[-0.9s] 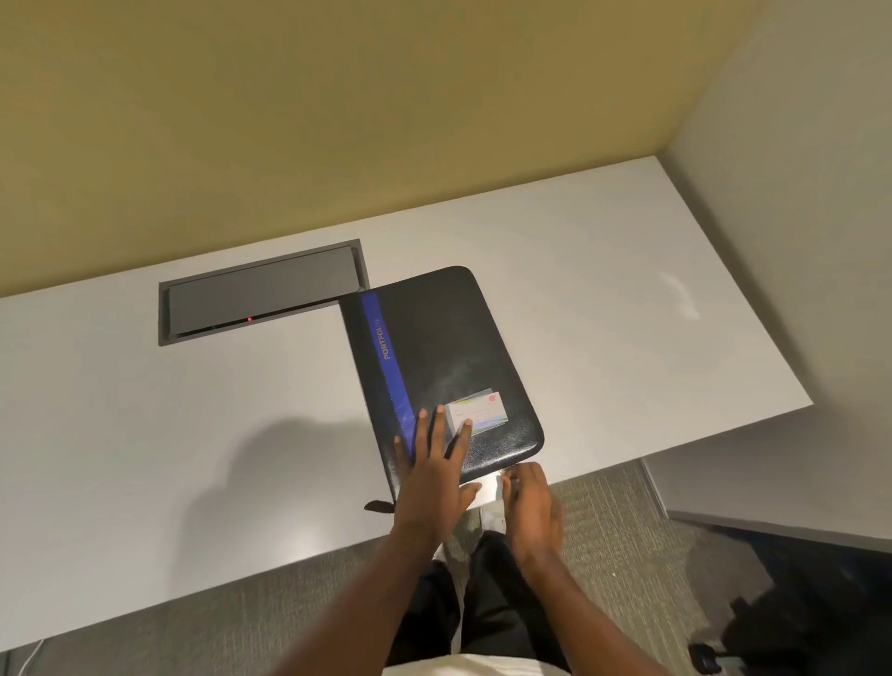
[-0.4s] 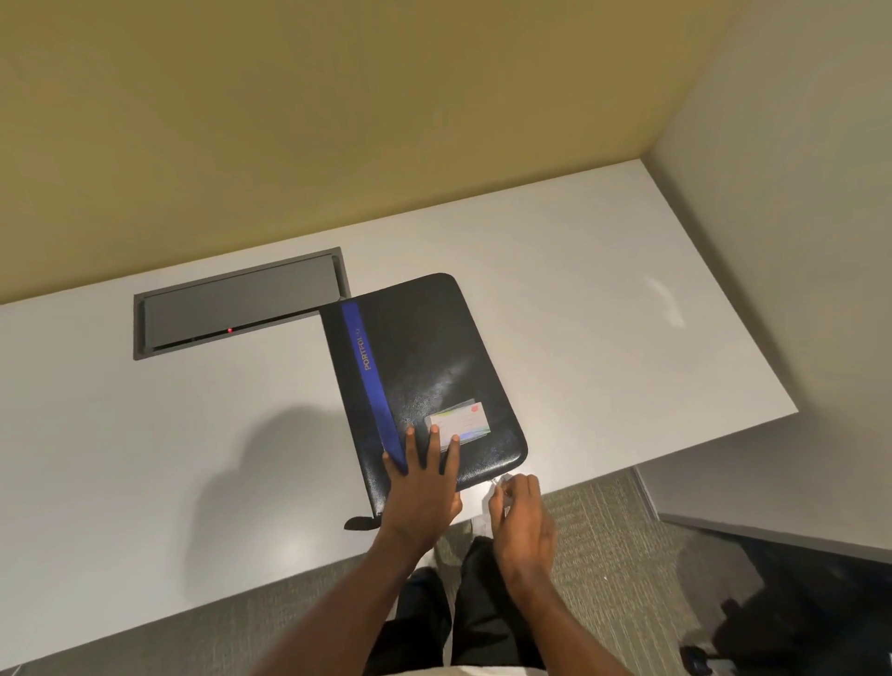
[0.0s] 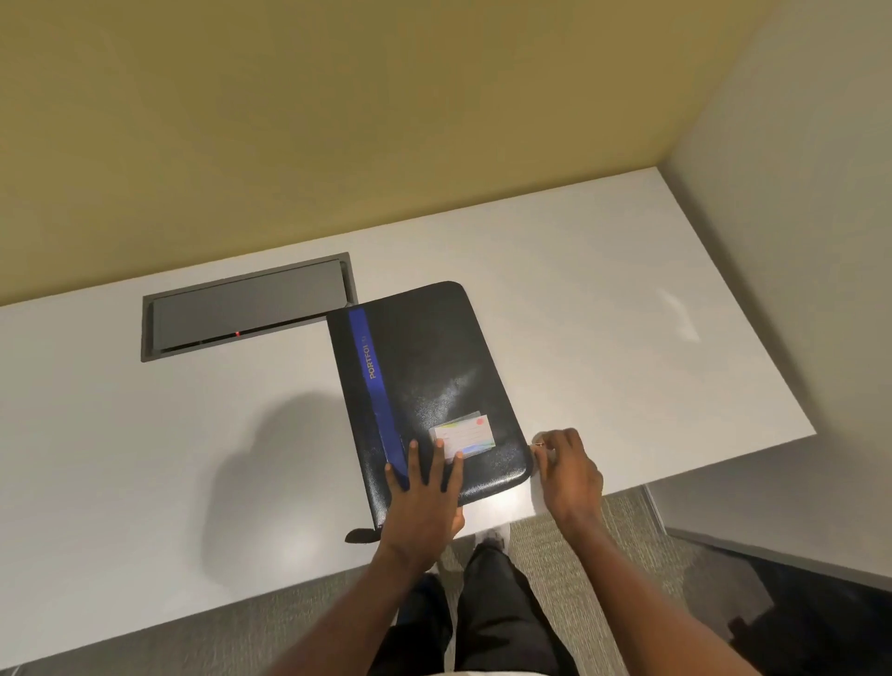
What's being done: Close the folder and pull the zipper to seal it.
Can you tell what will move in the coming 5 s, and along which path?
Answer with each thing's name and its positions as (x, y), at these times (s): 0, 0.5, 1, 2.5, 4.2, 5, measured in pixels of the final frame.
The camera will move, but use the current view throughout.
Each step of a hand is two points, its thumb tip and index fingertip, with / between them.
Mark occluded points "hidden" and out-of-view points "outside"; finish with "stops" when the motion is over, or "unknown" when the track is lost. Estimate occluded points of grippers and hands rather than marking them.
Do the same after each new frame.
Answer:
black zip portfolio folder with blue stripe: (426, 400) (429, 398) (429, 394) (427, 380) (433, 383) (440, 407)
left hand: (455, 529)/(446, 468) (458, 539)/(449, 474) (462, 507)/(451, 458) (410, 298)/(397, 289) (410, 313)/(384, 284) (397, 424)/(359, 398)
right hand: (540, 448)/(536, 447) (511, 367)/(509, 370) (494, 325)/(495, 330) (441, 271)/(442, 271) (378, 273)/(377, 255) (478, 406)/(500, 364)

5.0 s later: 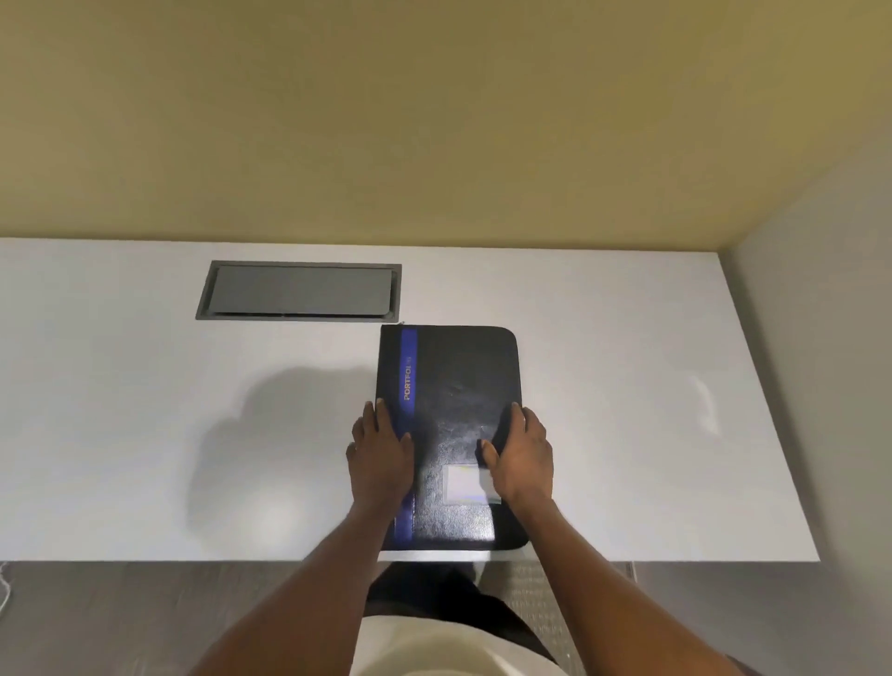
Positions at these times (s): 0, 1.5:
black zip portfolio folder with blue stripe: (450, 432) (300, 359)
left hand: (406, 437)/(378, 404) (259, 373)/(237, 369)
right hand: (486, 441)/(517, 407) (340, 390)/(368, 367)

